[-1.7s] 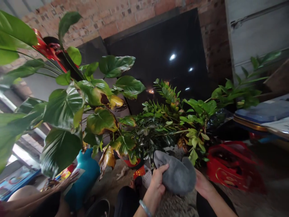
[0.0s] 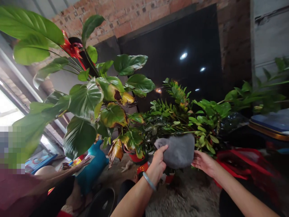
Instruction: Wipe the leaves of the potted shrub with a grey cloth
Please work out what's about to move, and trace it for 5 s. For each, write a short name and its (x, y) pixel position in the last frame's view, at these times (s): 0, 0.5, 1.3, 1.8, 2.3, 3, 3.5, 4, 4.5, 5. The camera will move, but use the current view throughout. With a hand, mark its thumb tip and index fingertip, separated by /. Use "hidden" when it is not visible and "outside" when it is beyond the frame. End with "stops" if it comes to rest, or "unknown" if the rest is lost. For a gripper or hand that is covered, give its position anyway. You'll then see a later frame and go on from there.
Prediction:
grey cloth: (177, 151) (168, 138) (166, 165) (170, 174) (158, 165) (136, 157) (145, 166) (155, 175) (162, 163) (160, 129)
left hand: (168, 144)/(168, 144) (159, 136)/(159, 135) (154, 153)/(155, 153) (158, 161)/(160, 160) (148, 160)/(149, 158) (127, 157)/(127, 155) unknown
right hand: (190, 152)/(192, 153) (193, 149)/(192, 152) (192, 154)/(193, 153) (188, 158)/(190, 157) (187, 157)/(189, 156) (189, 158)/(190, 155) (189, 158)/(190, 154) (190, 156)/(190, 154) stops

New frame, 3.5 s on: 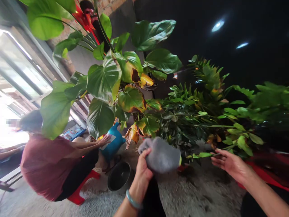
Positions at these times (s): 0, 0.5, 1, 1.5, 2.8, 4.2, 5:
grey cloth: (162, 153) (171, 164) (182, 154) (183, 118) (199, 160) (186, 126) (186, 142)
right hand: (214, 153)/(217, 150) (216, 152)/(217, 150) (218, 152)/(216, 150) (218, 153)/(218, 151) (214, 155)/(218, 156) (213, 152)/(211, 150) (213, 150)/(209, 148)

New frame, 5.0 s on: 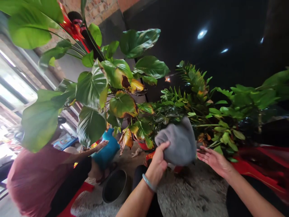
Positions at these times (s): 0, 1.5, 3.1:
grey cloth: (178, 143) (152, 135) (165, 165)
left hand: (168, 142)/(168, 140) (141, 136)/(142, 133) (155, 156)/(155, 155)

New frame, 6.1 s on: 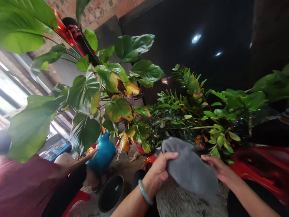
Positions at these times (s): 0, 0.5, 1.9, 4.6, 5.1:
grey cloth: (190, 167) (178, 172) (149, 147) (187, 157) (176, 165)
left hand: (177, 153)/(177, 149) (166, 158)/(167, 154) (138, 146)/(139, 144) (173, 146)/(174, 145) (162, 152)/(163, 151)
right hand: (199, 157)/(202, 157) (201, 155)/(200, 153) (203, 148)/(200, 146) (201, 152)/(201, 152) (201, 153)/(200, 151)

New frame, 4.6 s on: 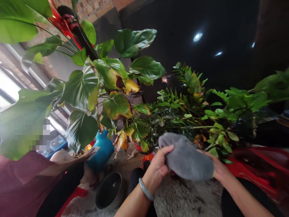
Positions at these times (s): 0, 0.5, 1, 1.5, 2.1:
grey cloth: (186, 157) (174, 164) (157, 158) (148, 143) (169, 177)
left hand: (172, 145)/(173, 144) (161, 152)/(162, 150) (146, 153)/(147, 152) (143, 147)/(143, 145) (160, 175)/(161, 173)
right hand: (199, 152)/(199, 152) (199, 152)/(198, 151) (200, 154)/(198, 151) (200, 154)/(198, 151) (193, 177)/(186, 172)

